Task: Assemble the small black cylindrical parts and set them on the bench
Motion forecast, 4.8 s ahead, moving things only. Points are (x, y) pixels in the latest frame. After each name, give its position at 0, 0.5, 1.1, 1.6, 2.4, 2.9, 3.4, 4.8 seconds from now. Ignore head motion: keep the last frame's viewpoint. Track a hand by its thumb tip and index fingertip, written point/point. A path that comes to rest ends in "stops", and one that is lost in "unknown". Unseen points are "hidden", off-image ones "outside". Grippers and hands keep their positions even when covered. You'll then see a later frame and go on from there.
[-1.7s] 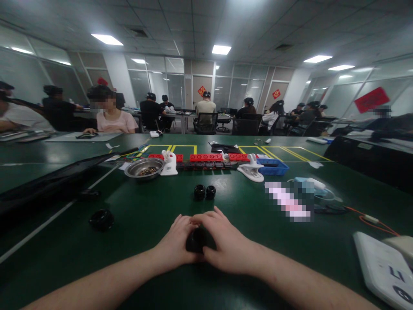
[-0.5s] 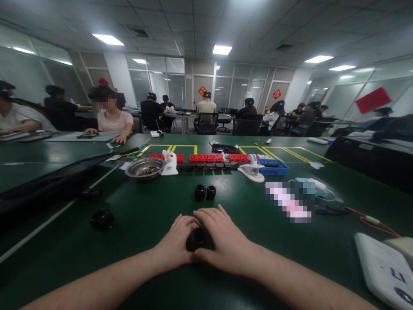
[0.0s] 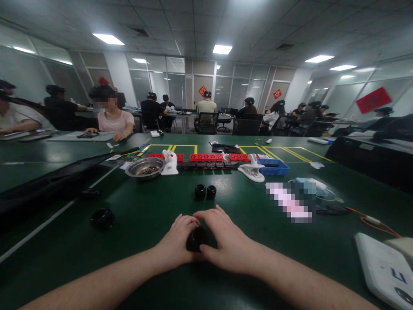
right hand: (204, 248)/(193, 220) (201, 252)/(192, 222) (199, 252)/(193, 217) (201, 251)/(193, 222) (197, 251)/(194, 227) (195, 248)/(195, 224) (194, 247)/(194, 227) (199, 253)/(190, 220)

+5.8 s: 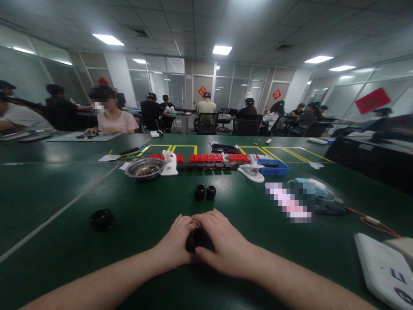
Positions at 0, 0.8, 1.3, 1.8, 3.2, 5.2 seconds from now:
left hand: (202, 258)/(204, 231) (203, 260)/(204, 232) (203, 266)/(206, 231) (204, 260)/(205, 232) stops

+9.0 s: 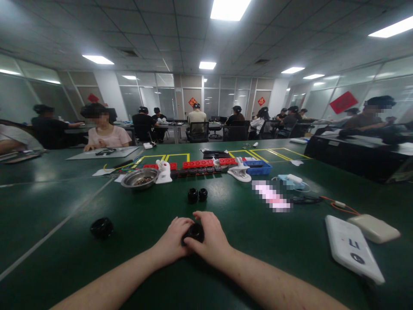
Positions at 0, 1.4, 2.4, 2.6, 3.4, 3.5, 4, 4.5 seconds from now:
right hand: (191, 239)/(193, 216) (195, 239)/(192, 216) (199, 235)/(194, 211) (197, 233)/(198, 208) (201, 234)/(194, 213) (202, 235)/(194, 212) (201, 236)/(193, 211) (190, 237)/(195, 214)

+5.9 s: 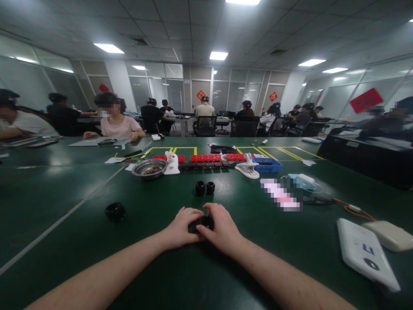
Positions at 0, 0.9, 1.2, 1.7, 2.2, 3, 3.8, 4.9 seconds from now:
right hand: (200, 228)/(203, 208) (205, 227)/(203, 205) (205, 226)/(203, 207) (204, 223)/(205, 205) (204, 222)/(206, 203) (203, 224)/(205, 202) (209, 225)/(202, 205) (207, 228)/(203, 198)

